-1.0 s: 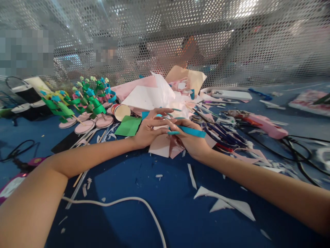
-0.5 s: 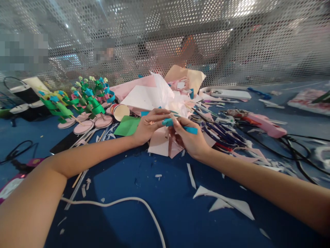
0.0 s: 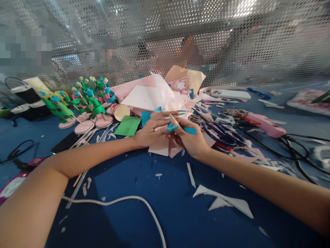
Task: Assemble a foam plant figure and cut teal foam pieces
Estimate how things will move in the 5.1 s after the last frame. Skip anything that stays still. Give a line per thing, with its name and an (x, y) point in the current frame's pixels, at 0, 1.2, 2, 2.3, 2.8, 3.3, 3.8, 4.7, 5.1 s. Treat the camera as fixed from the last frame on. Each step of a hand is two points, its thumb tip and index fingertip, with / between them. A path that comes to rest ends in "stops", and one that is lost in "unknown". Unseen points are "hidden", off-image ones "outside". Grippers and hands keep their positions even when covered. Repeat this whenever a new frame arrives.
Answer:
teal foam strip: (174, 127) (169, 122) (171, 126) (169, 126) (170, 123) (170, 128) (168, 122) (169, 124) (170, 125)
left hand: (172, 129)/(183, 124) (170, 126)/(175, 116) (173, 136)/(179, 129) (172, 130)/(174, 124) (170, 127)/(175, 117) (173, 135)/(181, 130) (170, 127)/(174, 117) (161, 115)/(171, 118) (172, 123)/(166, 130)
right hand: (172, 120)/(171, 131) (172, 120)/(173, 127) (169, 126)/(172, 133) (171, 122)/(174, 132) (173, 119)/(173, 130) (169, 127)/(170, 130) (180, 116)/(172, 129) (173, 120)/(177, 131) (170, 122)/(174, 132)

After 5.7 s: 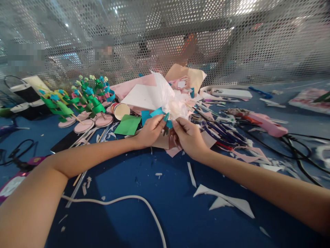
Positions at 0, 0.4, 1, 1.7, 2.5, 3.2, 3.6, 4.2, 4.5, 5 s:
left hand: (170, 119)/(164, 127) (170, 120)/(164, 129) (176, 123)/(167, 131) (169, 121)/(163, 129) (173, 127)/(169, 134) (174, 123)/(166, 131) (173, 124)/(163, 131) (168, 119)/(160, 126) (171, 122)/(163, 129) (175, 131)/(172, 123)
right hand: (171, 120)/(176, 132) (172, 122)/(177, 134) (175, 120)/(180, 133) (163, 127)/(172, 129) (167, 129)/(170, 132) (168, 128)/(173, 132) (168, 128)/(174, 133) (173, 116)/(174, 129) (171, 121)/(174, 130) (175, 126)/(179, 132)

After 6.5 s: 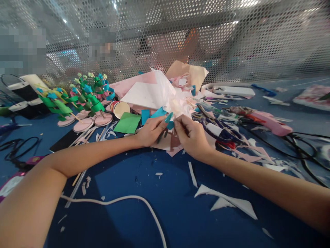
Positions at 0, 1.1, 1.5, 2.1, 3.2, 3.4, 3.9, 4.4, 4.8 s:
teal foam strip: (170, 124) (171, 125) (170, 124) (170, 125) (170, 124) (167, 122) (162, 117) (163, 118) (166, 119)
left hand: (171, 120)/(164, 130) (173, 122)/(163, 132) (172, 120)/(166, 130) (174, 122)/(163, 133) (173, 123)/(165, 132) (168, 117)/(163, 129) (170, 120)/(163, 123) stops
right hand: (174, 122)/(177, 130) (174, 124)/(178, 130) (172, 122)/(175, 129) (173, 123)/(176, 130) (173, 126)/(177, 133) (176, 116)/(179, 121) unknown

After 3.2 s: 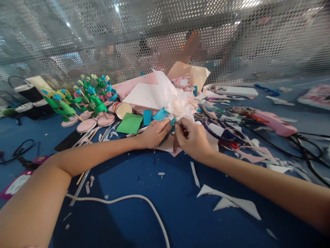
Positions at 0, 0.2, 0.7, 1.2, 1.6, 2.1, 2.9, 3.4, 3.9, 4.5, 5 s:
teal foam strip: (173, 124) (170, 123) (165, 118) (166, 118) (168, 119) (167, 119) (170, 120) stops
large scissors with dark blue handles: (217, 125) (217, 125) (217, 125) (218, 122) (218, 120) (223, 113) (223, 116) (205, 126) (201, 129) stops
left hand: (175, 123)/(168, 132) (171, 118)/(165, 129) (173, 120)/(166, 123) (175, 121)/(166, 125) (177, 122)/(167, 125) (177, 121)/(167, 125) (178, 125)/(169, 128) (177, 125)/(171, 127) (176, 127)/(170, 127) stops
right hand: (175, 126)/(179, 133) (178, 116)/(182, 121) unknown

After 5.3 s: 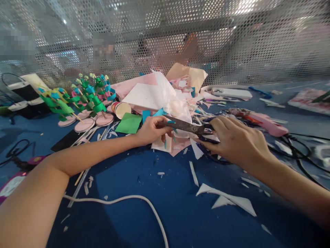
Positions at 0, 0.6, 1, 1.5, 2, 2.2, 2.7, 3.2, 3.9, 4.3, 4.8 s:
teal foam strip: (171, 123) (171, 123) (170, 124) (170, 124) hidden hidden hidden (171, 123) (169, 120) (164, 118) (166, 118)
large scissors with dark blue handles: (198, 130) (198, 130) (197, 131) (197, 131) (196, 132) (196, 132) (197, 131) (211, 120) (210, 123) stops
left hand: (177, 130)/(171, 129) (177, 130)/(172, 129) (176, 131)/(172, 130) (175, 131)/(172, 130) (175, 132)/(172, 131) (174, 132)/(172, 132) (178, 132)/(174, 130) (179, 127)/(170, 130) (172, 118)/(165, 131) (169, 116)/(157, 131) (164, 113)/(164, 124)
right hand: (195, 136)/(213, 130) (195, 139)/(209, 130) (194, 139)/(209, 130) (193, 138)/(206, 131) (195, 138)/(207, 132) (195, 138)/(206, 132) (196, 139)/(207, 132) (208, 130)/(224, 130) (213, 122)/(223, 127) (166, 112)/(170, 125) (169, 111)/(172, 125)

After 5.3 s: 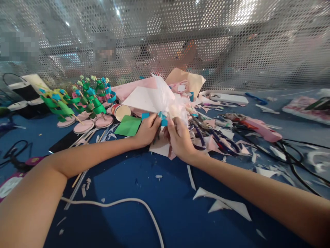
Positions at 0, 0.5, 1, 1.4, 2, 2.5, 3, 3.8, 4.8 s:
left hand: (162, 116)/(159, 125) (165, 117)/(160, 126) (163, 116)/(157, 126) (163, 119)/(161, 126) (163, 117)/(163, 125) (159, 116)/(159, 127) (164, 120)/(161, 130) (162, 121)/(162, 128) (163, 124)/(164, 130)
right hand: (167, 120)/(169, 128) (164, 127)/(164, 129) (161, 125)/(164, 128) (161, 123)/(166, 125) (162, 119)/(167, 127) (164, 118)/(165, 134) (169, 119)/(169, 135) (168, 120)/(170, 135) (168, 122)/(171, 135)

